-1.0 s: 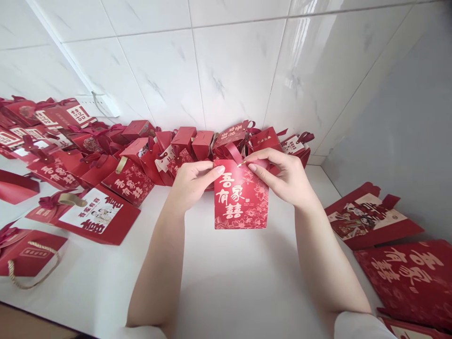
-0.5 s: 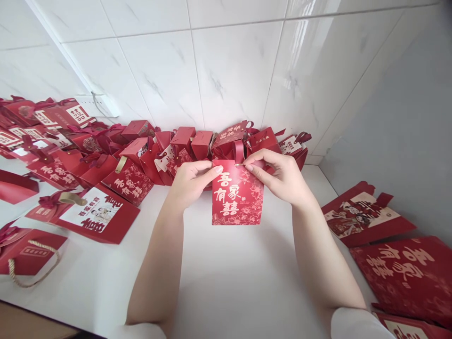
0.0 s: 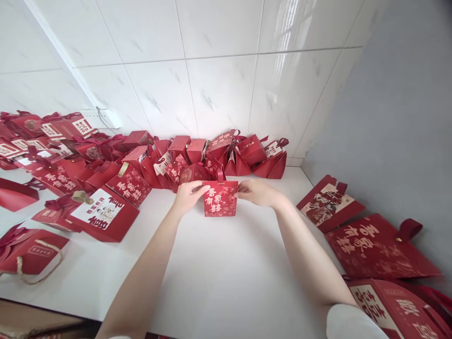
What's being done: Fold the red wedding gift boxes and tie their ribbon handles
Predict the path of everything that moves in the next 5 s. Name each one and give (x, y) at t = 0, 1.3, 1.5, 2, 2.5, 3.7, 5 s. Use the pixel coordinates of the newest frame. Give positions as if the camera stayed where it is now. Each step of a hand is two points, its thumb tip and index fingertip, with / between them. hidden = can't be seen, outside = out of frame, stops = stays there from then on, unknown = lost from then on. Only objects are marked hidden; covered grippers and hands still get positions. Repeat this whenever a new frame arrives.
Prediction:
left hand: (209, 186)/(209, 187) (212, 214)/(210, 208) (211, 214)/(208, 212) (211, 214)/(208, 211) (212, 207)/(209, 206) (211, 220)/(210, 217) (212, 211)/(209, 209)
right hand: (236, 194)/(237, 193) (232, 207)/(232, 203) (234, 210)/(234, 205) (235, 206)/(235, 205) (235, 205)/(236, 202) (237, 218)/(234, 214) (237, 210)/(239, 205)

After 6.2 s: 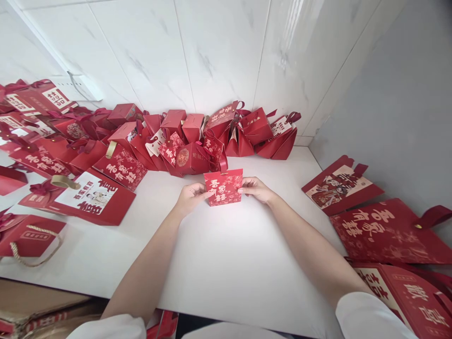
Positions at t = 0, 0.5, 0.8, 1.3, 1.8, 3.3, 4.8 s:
red floral gift box with ribbon handle: (223, 187) (223, 187) (224, 188) (221, 187) (224, 180) (218, 182) (221, 178)
left hand: (212, 193)/(210, 193) (213, 198)/(209, 197) (213, 197)/(210, 197) (211, 203)/(210, 197) (215, 200)/(206, 201) (212, 205)/(208, 211) (214, 198)/(212, 198)
right hand: (238, 191)/(238, 189) (238, 193)/(237, 189) (239, 193)/(236, 190) (237, 198)/(235, 194) (239, 177)/(241, 178) (226, 199)/(232, 204) (223, 195)/(229, 196)

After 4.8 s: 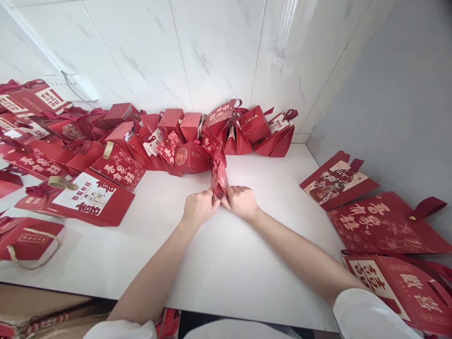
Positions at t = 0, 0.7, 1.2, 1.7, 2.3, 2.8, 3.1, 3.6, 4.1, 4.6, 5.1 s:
red floral gift box with ribbon handle: (220, 176) (221, 179) (225, 182) (219, 178) (217, 185) (214, 184) (215, 185) (219, 180) (225, 183) (219, 183) (218, 182)
left hand: (214, 197)/(211, 196) (212, 196)/(211, 196) (217, 199)/(213, 197) (202, 187)/(201, 187) (208, 189)/(205, 189) (205, 196)/(202, 193) (206, 197)/(203, 195) (202, 189)/(203, 183) (220, 201)/(219, 187) (221, 203)/(214, 211) (218, 203)/(213, 210)
right hand: (223, 193)/(228, 194) (224, 195)/(231, 200) (239, 174)/(241, 163) (237, 175)/(237, 176) (233, 190)/(234, 189) (230, 197)/(232, 193) (232, 199)/(232, 197) (236, 181)/(237, 183) (225, 194)/(233, 200) (231, 190)/(235, 196) (230, 189)/(230, 189)

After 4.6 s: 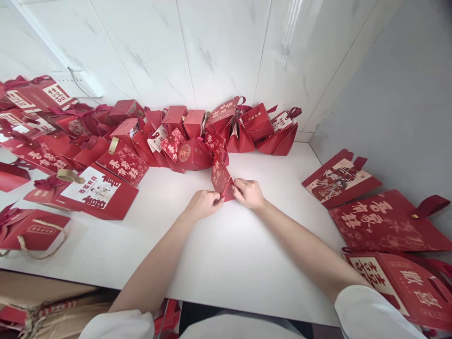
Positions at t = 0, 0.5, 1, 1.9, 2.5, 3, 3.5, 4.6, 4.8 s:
left hand: (223, 199)/(216, 206) (221, 199)/(215, 206) (216, 195)/(210, 203) (220, 198)/(213, 207) (217, 201)/(211, 210) (207, 186)/(204, 194) (213, 194)/(208, 190) (208, 197)/(205, 196) (208, 196)/(204, 196)
right hand: (233, 186)/(237, 192) (232, 186)/(232, 186) (228, 191)/(233, 194) (232, 192)/(235, 194) (230, 192)/(236, 197) (235, 177)/(239, 163) (235, 186)/(238, 183) (232, 195)/(236, 191) (233, 195)/(238, 191)

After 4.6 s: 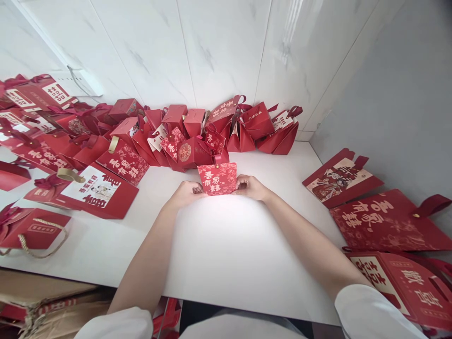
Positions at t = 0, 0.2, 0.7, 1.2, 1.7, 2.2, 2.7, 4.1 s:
red floral gift box with ribbon handle: (218, 179) (218, 180) (221, 177) (219, 180) (219, 180) (221, 181) (220, 176) (250, 171)
left hand: (208, 196)/(205, 195) (208, 195)/(205, 195) (210, 187)/(208, 185) (209, 182)/(209, 177) (210, 185)/(209, 182) (210, 184)/(209, 181) (212, 189)/(208, 175) (216, 188)/(217, 187)
right hand: (232, 194)/(236, 190) (233, 194)/(238, 190) (238, 182)/(238, 181) (234, 180)/(234, 179) (233, 185)/(237, 184) (236, 182)/(237, 182) (235, 179)/(235, 170) (252, 163)/(247, 163)

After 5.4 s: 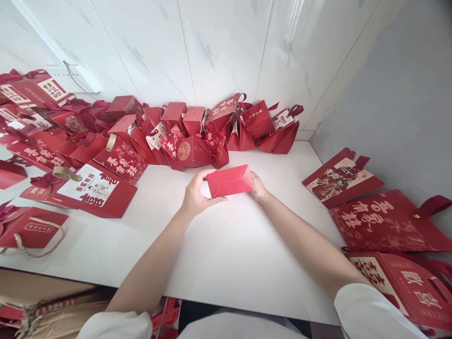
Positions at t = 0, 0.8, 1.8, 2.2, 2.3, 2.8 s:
red floral gift box with ribbon handle: (230, 181) (231, 181) (225, 172) (228, 165) (227, 169) (215, 179)
left hand: (228, 200)/(213, 171) (223, 193)/(217, 173) (225, 192)/(210, 172) (216, 182)/(202, 163) (207, 175)/(215, 172) (208, 175)/(224, 177)
right hand: (243, 166)/(234, 175) (251, 164)/(244, 168) (239, 170)/(233, 174) (249, 167)/(237, 163) (250, 168)/(236, 161) (236, 178)/(228, 168)

